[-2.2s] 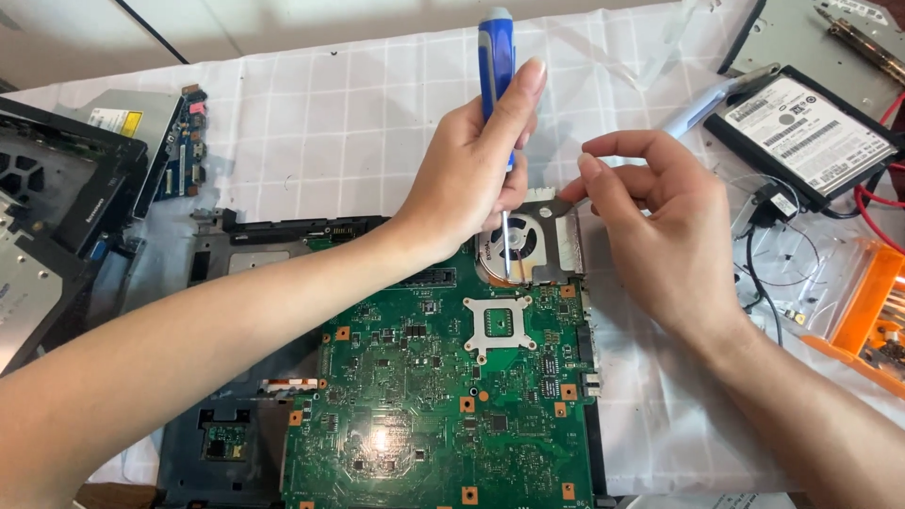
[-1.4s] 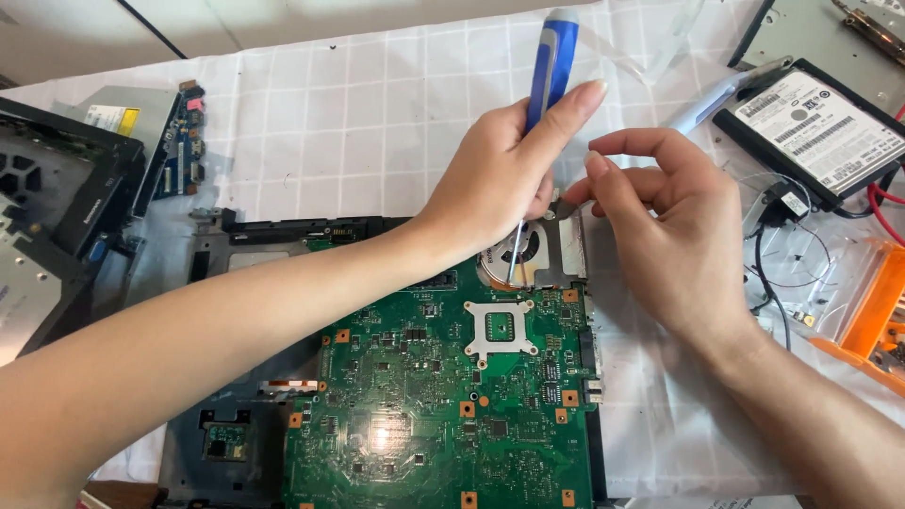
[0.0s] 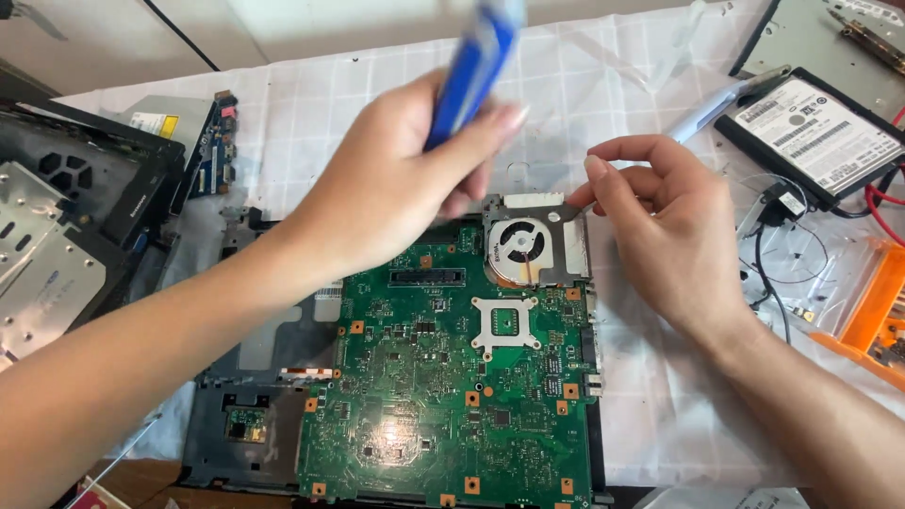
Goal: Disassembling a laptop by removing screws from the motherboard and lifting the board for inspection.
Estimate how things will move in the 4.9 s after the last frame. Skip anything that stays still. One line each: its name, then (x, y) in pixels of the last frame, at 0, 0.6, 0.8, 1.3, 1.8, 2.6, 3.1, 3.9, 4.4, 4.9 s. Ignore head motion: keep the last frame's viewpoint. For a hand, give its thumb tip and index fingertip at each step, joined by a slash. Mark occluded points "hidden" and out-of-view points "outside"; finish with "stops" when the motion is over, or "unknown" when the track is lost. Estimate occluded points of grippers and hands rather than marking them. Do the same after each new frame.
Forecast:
blue and gray screwdriver: (455, 106) (480, 237) (488, 231) (503, 191) (503, 216) (493, 230) (501, 197) (450, 199) (479, 212) (487, 232)
laptop base with green motherboard: (403, 363) (403, 363) (403, 363) (403, 363) (403, 363) (419, 339) (452, 307) (400, 313) (395, 327) (394, 337)
left hand: (512, 121)/(502, 145) (518, 294)/(493, 244) (523, 288)/(503, 236) (530, 266)/(504, 225) (533, 278)/(525, 222) (534, 284)/(492, 223) (523, 216)/(502, 180) (458, 214)/(486, 203) (479, 223)/(470, 211) (474, 252)/(471, 222)
right hand: (594, 163)/(587, 161) (577, 179)/(578, 162) (577, 179)/(575, 174) (579, 175)/(574, 170) (610, 154)/(599, 152) (668, 127)/(623, 133) (587, 258)/(583, 195) (572, 271)/(563, 232) (577, 267)/(570, 241) (574, 291)/(548, 212)

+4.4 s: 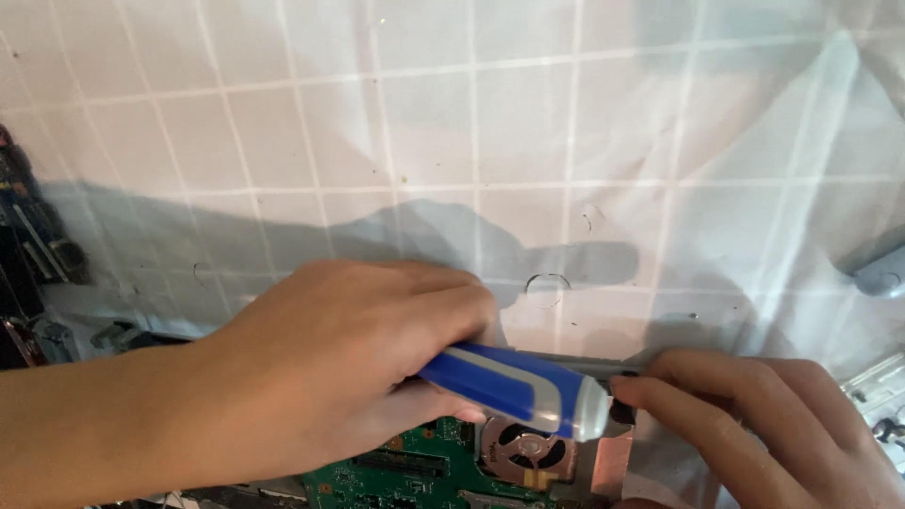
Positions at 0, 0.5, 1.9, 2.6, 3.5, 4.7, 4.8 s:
blue and gray screwdriver: (481, 378) (493, 387) (466, 366) (471, 379) (482, 366) outside outside
laptop base with green motherboard: (382, 478) (383, 483) (379, 483) (380, 480) (375, 482) outside outside
left hand: (480, 416)/(465, 380) (474, 439)/(469, 365) (474, 429)/(438, 375) (473, 437)/(455, 377) (477, 429)/(473, 373) outside outside
right hand: (625, 475)/(623, 374) outside/(595, 378) outside/(599, 399) outside/(623, 428) outside/(606, 396) outside/(526, 464) outside/(528, 470)

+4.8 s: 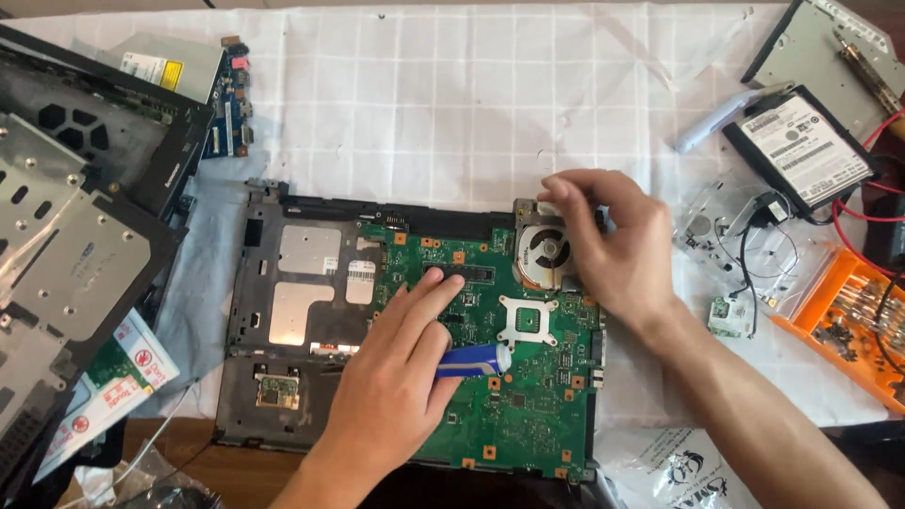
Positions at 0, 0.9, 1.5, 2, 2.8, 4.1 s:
blue and gray screwdriver: (455, 362) (448, 416) (265, 507) outside outside (308, 492)
laptop base with green motherboard: (417, 339) (417, 342) (366, 379) (357, 379) (360, 374) (398, 358)
left hand: (463, 366)/(445, 360) (450, 413)/(421, 402) (286, 476)/(255, 491) (302, 498)/outside (310, 485)/outside (366, 474)/(319, 482)
right hand: (556, 187)/(549, 181) (549, 192)/(548, 185) outside/(287, 451) outside/(317, 463) (329, 505)/(322, 467) (702, 406)/(665, 378)

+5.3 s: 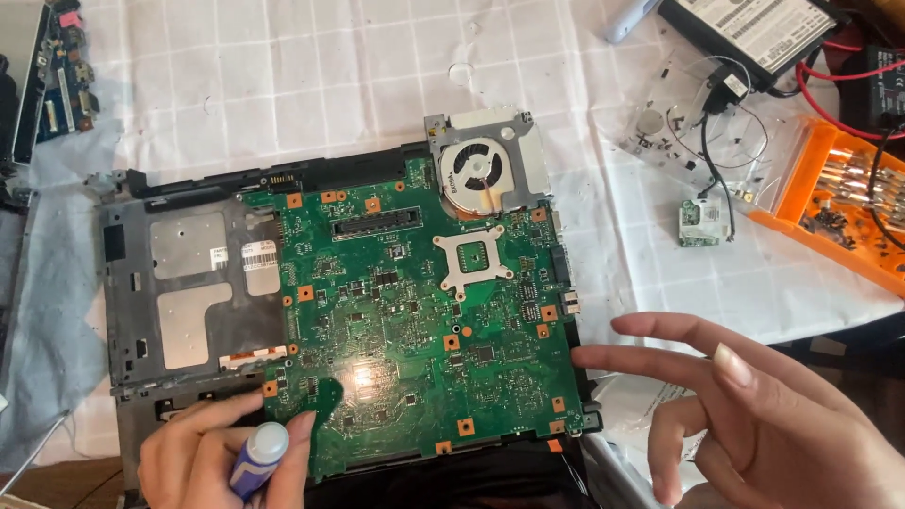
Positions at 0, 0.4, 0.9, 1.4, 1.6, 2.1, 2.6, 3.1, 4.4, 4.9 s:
blue and gray screwdriver: (256, 464) (187, 427) (215, 410) (189, 422) (187, 420) (223, 405) (219, 416) (220, 443) (165, 452) (159, 435)
laptop base with green motherboard: (353, 325) (373, 304) (331, 324) (307, 333) (309, 325) (300, 335) (279, 341) (307, 325) (357, 304) (367, 299)
left hand: (310, 418)/(271, 450) (240, 410)/(249, 396) (245, 404)/(215, 430) (227, 419)/(222, 413) (246, 452)/(242, 396) (270, 454)/(214, 433) (259, 468)/(237, 404) (259, 457)/(236, 400) (262, 431)/(192, 464) (258, 432)/(185, 459)
right hand: (708, 346)/(613, 334) (671, 394)/(638, 372) unknown

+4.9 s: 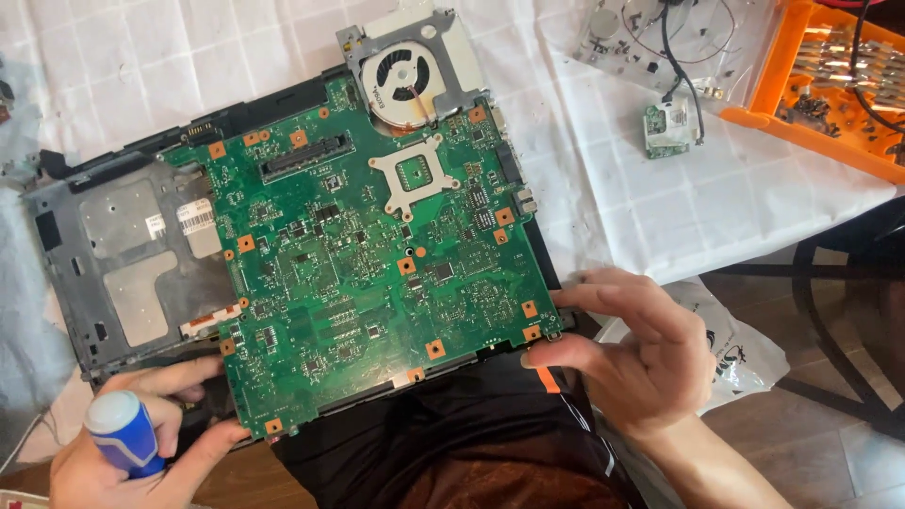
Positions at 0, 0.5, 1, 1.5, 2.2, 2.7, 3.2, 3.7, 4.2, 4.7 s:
blue and gray screwdriver: (127, 438) (143, 445) (243, 502) (368, 448) outside outside outside outside outside outside
laptop base with green motherboard: (311, 266) (302, 271) (300, 284) (220, 324) (160, 376) (147, 377) (117, 367) (59, 350) (25, 370) (16, 358)
left hand: (236, 421)/(160, 458) (239, 411)/(180, 461) (345, 470)/(255, 475) (313, 443)/(285, 444) outside outside outside outside outside outside
right hand: (537, 366)/(597, 298) (538, 363)/(589, 300) (547, 364)/(612, 309) (540, 337)/(618, 303) (609, 295)/(613, 265) (612, 271)/(618, 218) (575, 377)/(658, 334) (603, 340)/(681, 275) (596, 372)/(660, 279) (583, 351)/(633, 268)

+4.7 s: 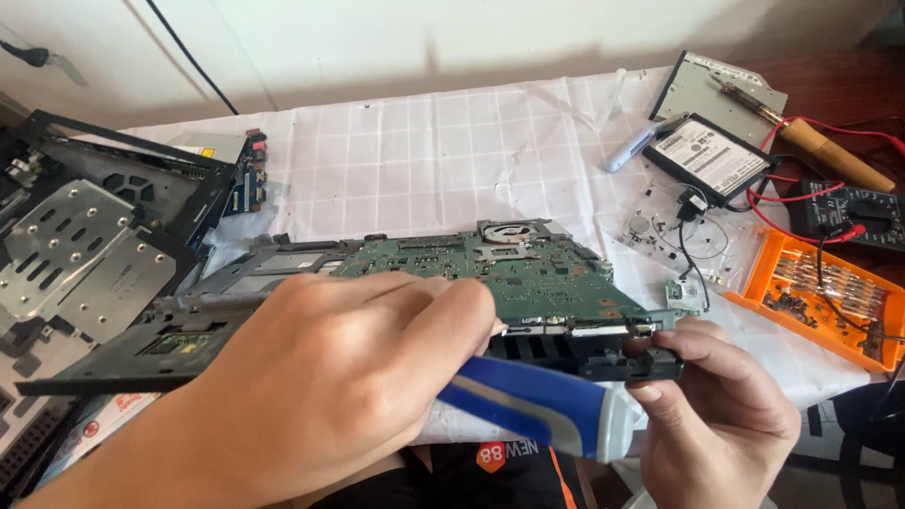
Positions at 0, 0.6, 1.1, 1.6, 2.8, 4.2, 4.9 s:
blue and gray screwdriver: (509, 399) (491, 439) hidden hidden (443, 427) (355, 238) (355, 230)
laptop base with green motherboard: (389, 286) (405, 309) (415, 341) (387, 357) (431, 344) (421, 316) (418, 310)
left hand: (427, 315)/(440, 353) (531, 412)/(479, 368) (547, 426)/(501, 424) (502, 493)/(487, 408) (548, 448)/(537, 385) (366, 252)/(375, 220) (370, 246)/(378, 213)
right hand: (637, 384)/(671, 343) (631, 414)/(649, 381) (631, 452)/(629, 440) (692, 449)/(660, 362) (539, 296)/(587, 236) (424, 228)/(411, 208) (433, 213)/(417, 198)

